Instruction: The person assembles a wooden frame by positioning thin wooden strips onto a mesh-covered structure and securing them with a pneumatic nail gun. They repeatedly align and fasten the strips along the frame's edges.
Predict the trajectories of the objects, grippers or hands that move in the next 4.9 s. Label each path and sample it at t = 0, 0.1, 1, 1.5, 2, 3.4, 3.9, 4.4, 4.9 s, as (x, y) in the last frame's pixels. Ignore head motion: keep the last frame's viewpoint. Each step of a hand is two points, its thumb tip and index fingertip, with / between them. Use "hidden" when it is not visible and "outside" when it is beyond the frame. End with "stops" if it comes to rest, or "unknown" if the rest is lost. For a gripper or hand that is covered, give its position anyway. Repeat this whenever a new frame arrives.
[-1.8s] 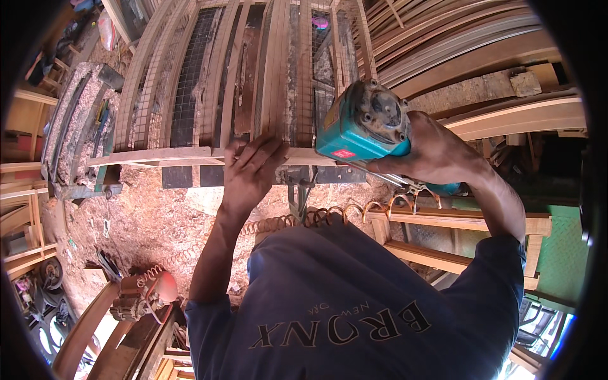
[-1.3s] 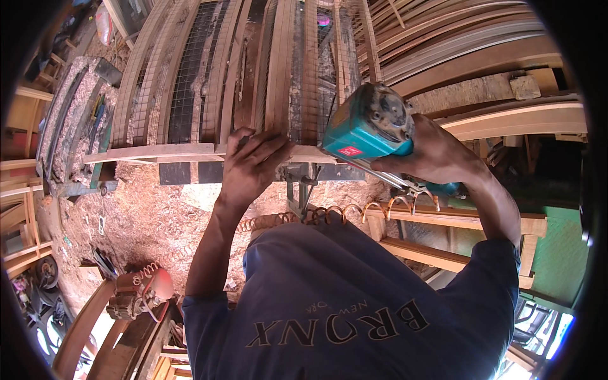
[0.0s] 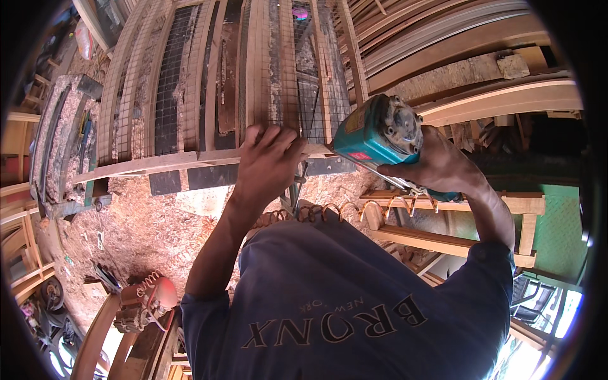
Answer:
teal pneumatic nail gun: (385, 142) (387, 142) (413, 156) (409, 206) (393, 193) (351, 252) (377, 252) (429, 227) (466, 195)
orange coiled air hose: (318, 212) (318, 211) (331, 215) (323, 207) (316, 204) (260, 251) (289, 259) (339, 243) (369, 201)
left hand: (303, 158)/(301, 143) (303, 156)/(301, 143) (304, 161)/(304, 142) (324, 155)/(331, 138) (314, 158)/(335, 139) (245, 318)/(242, 312) (233, 253)/(227, 246) (269, 270)/(264, 266) (359, 193)/(355, 181)
right hand: (385, 169)/(380, 138) (388, 169)/(385, 138) (412, 184)/(410, 153) (404, 210)/(407, 202) (388, 198)/(392, 198) (341, 260)/(347, 251) (369, 257)/(374, 252) (428, 230)/(427, 233) (469, 195)/(466, 197)

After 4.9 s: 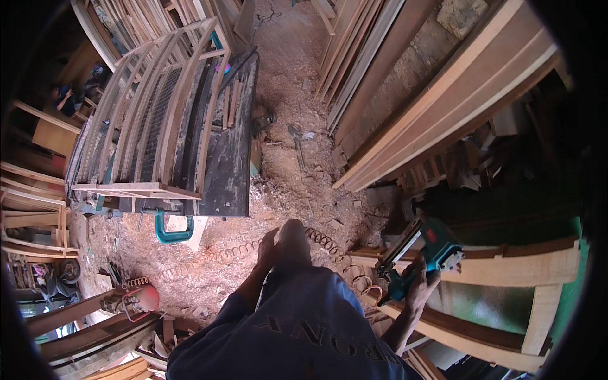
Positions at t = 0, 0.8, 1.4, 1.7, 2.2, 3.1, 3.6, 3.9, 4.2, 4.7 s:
teal pneumatic nail gun: (426, 256) (344, 94) (282, 63) (291, 46) (261, 55) (238, 55) stops
short thin wooden strip: hidden hidden hidden hidden (232, 119) (159, 62) (168, 61) (157, 64) (160, 60) (168, 61)
orange coiled air hose: (249, 249) (214, 198) (245, 182) (252, 134) (243, 111) (231, 99) stops
left hand: (282, 244)/(280, 230) (301, 230)/(297, 229) (236, 200)/(235, 198) (238, 137)/(235, 135) (242, 114)/(238, 109) (162, 59)/(160, 58) (164, 54)/(165, 49) (161, 57)/(162, 62) (159, 53)/(161, 56) (167, 50)/(162, 55)
right hand: (422, 257)/(419, 260) (343, 95)/(345, 98) (284, 60)/(287, 68) (292, 43)/(292, 49) (260, 53)/(258, 60) (234, 41)/(240, 43) (210, 34)/(212, 29) (215, 33)/(218, 33) (218, 34)/(219, 33) (219, 30)/(214, 30)

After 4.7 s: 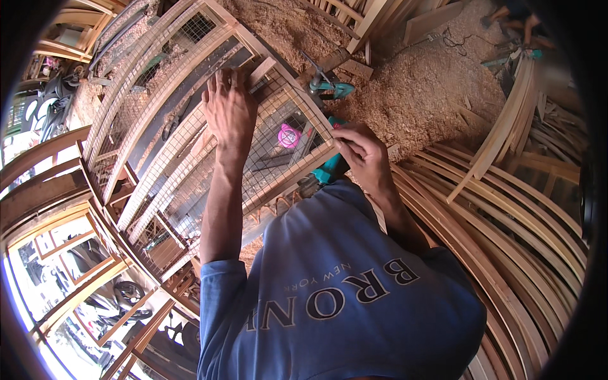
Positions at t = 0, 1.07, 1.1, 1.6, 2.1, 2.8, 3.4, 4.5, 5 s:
short thin wooden strip: (231, 108) (254, 99) (254, 99) (253, 98) (252, 101) (253, 99) (277, 89) (319, 67) (271, 20)
left hand: (246, 77)/(237, 68) (264, 82)/(259, 77) (264, 81)/(260, 76) (273, 82)/(258, 70) (261, 85)/(259, 74) (262, 83)/(256, 69) (266, 85)/(255, 66) (322, 144)/(281, 84) (323, 144)/(281, 88)
right hand: (338, 145)/(333, 135) (330, 149)/(325, 144) (328, 143)/(323, 136) (293, 110)/(305, 75) (282, 112)/(296, 66) (284, 118)/(298, 67) (284, 114)/(275, 73) (336, 106)/(336, 108) (290, 49)/(294, 52)

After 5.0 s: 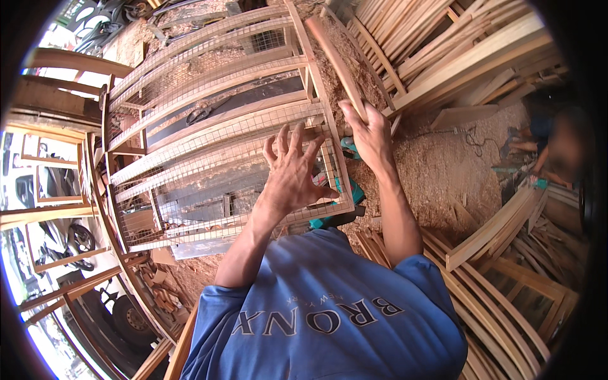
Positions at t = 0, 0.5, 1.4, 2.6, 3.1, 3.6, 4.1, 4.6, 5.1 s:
short thin wooden strip: (342, 72) (317, 72) (314, 67) (342, 158) (361, 157) (338, 150) (337, 152) stops
left hand: (334, 198)/(323, 135) (334, 195)/(324, 143) (350, 167)/(305, 119) (329, 150)/(310, 118) (324, 150)/(309, 118) (324, 151)/(313, 117) (340, 151)/(330, 118) stops
right hand: (345, 107)/(345, 109) (311, 113)/(327, 104) (317, 115)/(331, 99) (360, 195)/(359, 181) (366, 187)/(361, 194) (351, 181)/(351, 167) (348, 181)/(350, 173) (351, 182)/(354, 174) (357, 202)/(350, 191)

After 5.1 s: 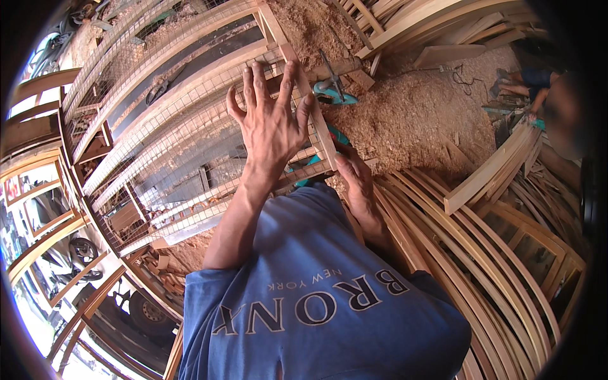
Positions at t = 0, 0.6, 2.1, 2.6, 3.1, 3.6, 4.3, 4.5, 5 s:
teal pneumatic nail gun: (323, 158) (323, 158) (323, 158) (323, 158) (323, 158) (325, 144) (364, 179) (398, 190) (369, 215)
orange coiled air hose: hidden hidden hidden hidden hidden hidden (284, 204) (291, 221) (296, 246)
left hand: (310, 99)/(290, 63) (312, 103)/(290, 65) (299, 103)/(281, 66) (297, 103)/(282, 67) (305, 103)/(287, 66) (307, 100)/(287, 65) stops
right hand: (341, 155)/(332, 142) (336, 159)/(330, 144) (315, 168)/(326, 145) (314, 169)/(325, 147) (319, 190)/(326, 173) (317, 152)/(332, 149) (355, 178)/(355, 175) (387, 195)/(385, 194) (382, 242)/(383, 225)

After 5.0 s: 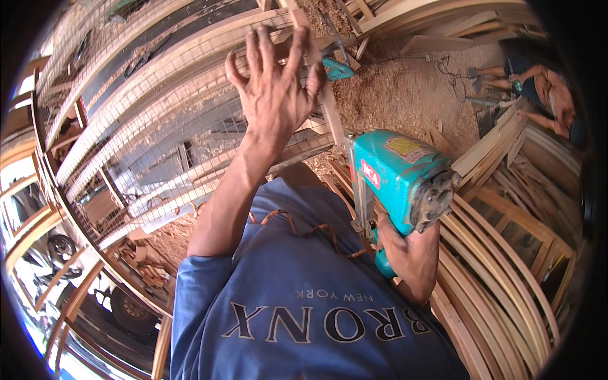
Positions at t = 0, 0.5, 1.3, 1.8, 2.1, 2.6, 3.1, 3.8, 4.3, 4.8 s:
teal pneumatic nail gun: (397, 188) (403, 184) (396, 188) (429, 179) (405, 179) (404, 191) (423, 181) outside outside outside
short thin wooden strip: (321, 78) (321, 76) (322, 78) (318, 76) (313, 79) (305, 78) (306, 78) (324, 69) stops
orange coiled air hose: (299, 228) (305, 234) (306, 234) (298, 224) (300, 210) (298, 197) (300, 182) (340, 163) (333, 162) (332, 163)
left hand: (319, 68)/(302, 29) (318, 65)/(299, 23) (317, 64)/(299, 25) (318, 70)/(301, 30) (307, 74)/(288, 33) (303, 68)/(278, 29) (303, 69)/(283, 32) (320, 60)/(302, 23) stops
right hand: (393, 221)/(395, 202) (392, 214)/(389, 192) (386, 217)/(386, 202) (404, 202)/(408, 196) (384, 197)/(388, 191) (385, 205)/(381, 206) (409, 197)/(408, 194) (362, 8)/(384, 29) (349, 4)/(368, 23) (345, 8)/(365, 28)

